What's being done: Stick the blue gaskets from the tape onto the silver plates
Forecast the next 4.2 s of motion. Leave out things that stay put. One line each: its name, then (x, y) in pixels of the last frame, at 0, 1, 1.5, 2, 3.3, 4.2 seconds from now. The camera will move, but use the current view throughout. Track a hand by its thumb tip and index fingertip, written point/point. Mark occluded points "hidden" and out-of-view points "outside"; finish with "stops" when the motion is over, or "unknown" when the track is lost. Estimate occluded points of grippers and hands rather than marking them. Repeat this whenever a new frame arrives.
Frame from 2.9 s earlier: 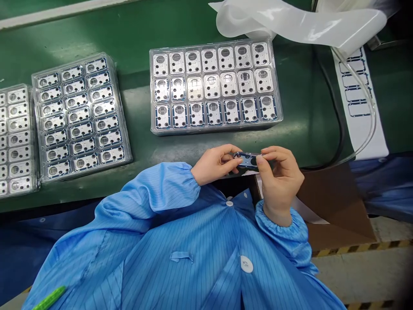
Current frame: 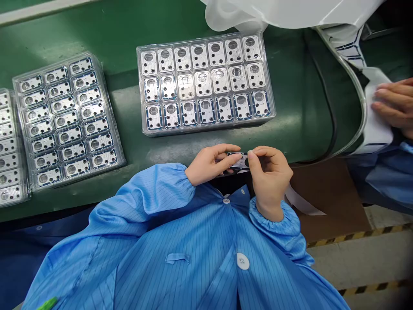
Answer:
silver plate with blue gasket: (240, 162) (240, 153) (242, 159) (240, 161) (237, 173) (227, 168)
left hand: (242, 157)/(241, 154) (239, 148)/(235, 153) (242, 156)/(244, 156) (242, 154)/(234, 161) (248, 161)/(235, 163) (236, 151)/(226, 151)
right hand: (250, 154)/(252, 157) (244, 154)/(244, 155) (242, 158)/(241, 148) (240, 162)/(239, 151) (246, 161)/(243, 169) (252, 165)/(238, 165)

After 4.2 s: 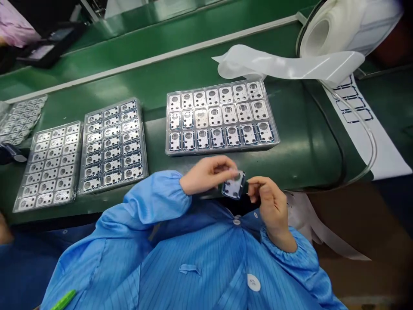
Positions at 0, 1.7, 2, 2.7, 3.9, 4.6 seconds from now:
silver plate with blue gasket: (234, 184) (201, 115) stops
white gasket tape strip: (365, 129) (355, 134) (374, 165) (394, 168) (398, 166) (390, 167)
left hand: (242, 171)/(234, 170) (227, 170)/(241, 155) (281, 220)/(284, 217) (303, 211)/(308, 207) (307, 215)/(310, 212) (305, 225)/(303, 209)
right hand: (260, 184)/(247, 184) (318, 173)/(318, 171) (309, 197)/(302, 197) (323, 227)/(325, 219) (350, 236)/(343, 231) (366, 251)/(358, 247)

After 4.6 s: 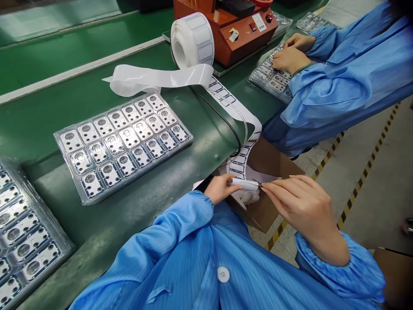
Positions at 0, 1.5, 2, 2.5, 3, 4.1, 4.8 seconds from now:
silver plate: (129, 137) (127, 138) (171, 176) (182, 178) stops
blue gasket: (256, 184) (212, 168) (199, 167) (188, 179) (188, 178) (184, 178) (184, 179)
white gasket tape strip: (253, 129) (233, 112) stops
left hand: (241, 189)/(237, 177) (131, 142)/(121, 128) (176, 174)/(174, 172) (182, 175)/(185, 175) stops
right hand: (265, 188)/(262, 188) (218, 173)/(218, 172) (200, 172)/(202, 171) (192, 181)/(194, 180) (193, 181)/(194, 181) (192, 183)/(190, 182) (191, 183)/(190, 183)

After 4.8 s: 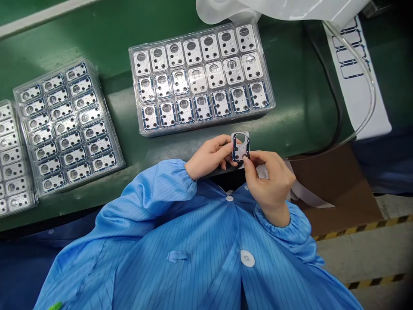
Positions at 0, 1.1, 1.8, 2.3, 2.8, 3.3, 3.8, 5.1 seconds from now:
left hand: (241, 143)/(242, 146) (238, 138)/(238, 141) (239, 142)/(241, 143) (241, 143)/(241, 145) (242, 144)/(243, 147) (244, 147)/(247, 148) (244, 149)/(251, 149) (245, 161)/(244, 150)
right hand: (248, 158)/(247, 157) (244, 168)/(239, 153) (246, 164)/(248, 152) (248, 164)/(248, 152) (255, 165)/(255, 148) (259, 154)/(255, 150) (254, 152)/(254, 150) (252, 151)/(254, 151)

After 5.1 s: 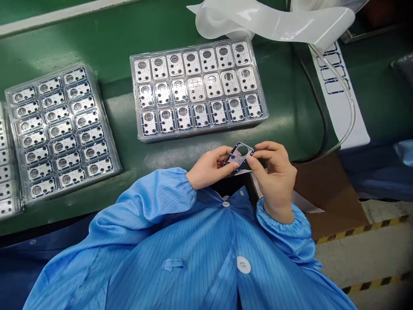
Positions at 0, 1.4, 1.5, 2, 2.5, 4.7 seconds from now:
silver plate: (239, 157) (239, 160) (240, 161) (234, 172) (244, 163) (193, 83)
blue gasket: (239, 157) (239, 160) (240, 161) (234, 172) (244, 163) (193, 83)
white gasket tape strip: (341, 99) (341, 99) (341, 99) (341, 99) (341, 99) (336, 134)
left hand: (241, 168)/(240, 157) (245, 171)/(243, 160) (246, 171)/(243, 161) (246, 160)/(238, 171) (247, 173)/(229, 182) (259, 186)/(264, 182)
right hand: (248, 158)/(250, 158) (253, 153)/(247, 166) (254, 152)/(245, 164) (246, 158)/(241, 170) (259, 156)/(249, 162) (287, 176)/(283, 178)

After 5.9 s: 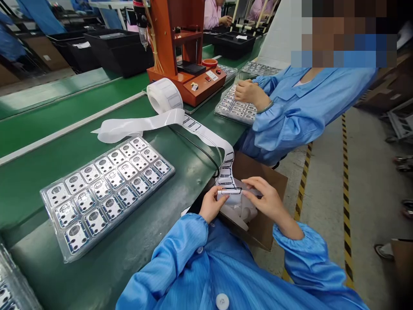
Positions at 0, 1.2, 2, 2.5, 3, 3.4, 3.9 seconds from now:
silver plate: (128, 171) (128, 171) (128, 171) (128, 171) (129, 172) (124, 181) (165, 211)
blue gasket: (231, 191) hidden (212, 192) (203, 192) (190, 197) (193, 191) (180, 202)
white gasket tape strip: (226, 151) (220, 146) (205, 145) stops
left hand: (229, 196)/(226, 192) (232, 220)/(227, 211) (136, 177)/(128, 165) (136, 176)/(124, 165) (138, 176)/(127, 166) (138, 181)/(133, 173) (167, 207)/(169, 201)
right hand: (243, 190)/(240, 184) (246, 194)/(243, 191) (220, 192)/(219, 192) (211, 195)/(209, 194) (199, 199)/(197, 199) (197, 196)/(198, 194) (183, 207)/(187, 204)

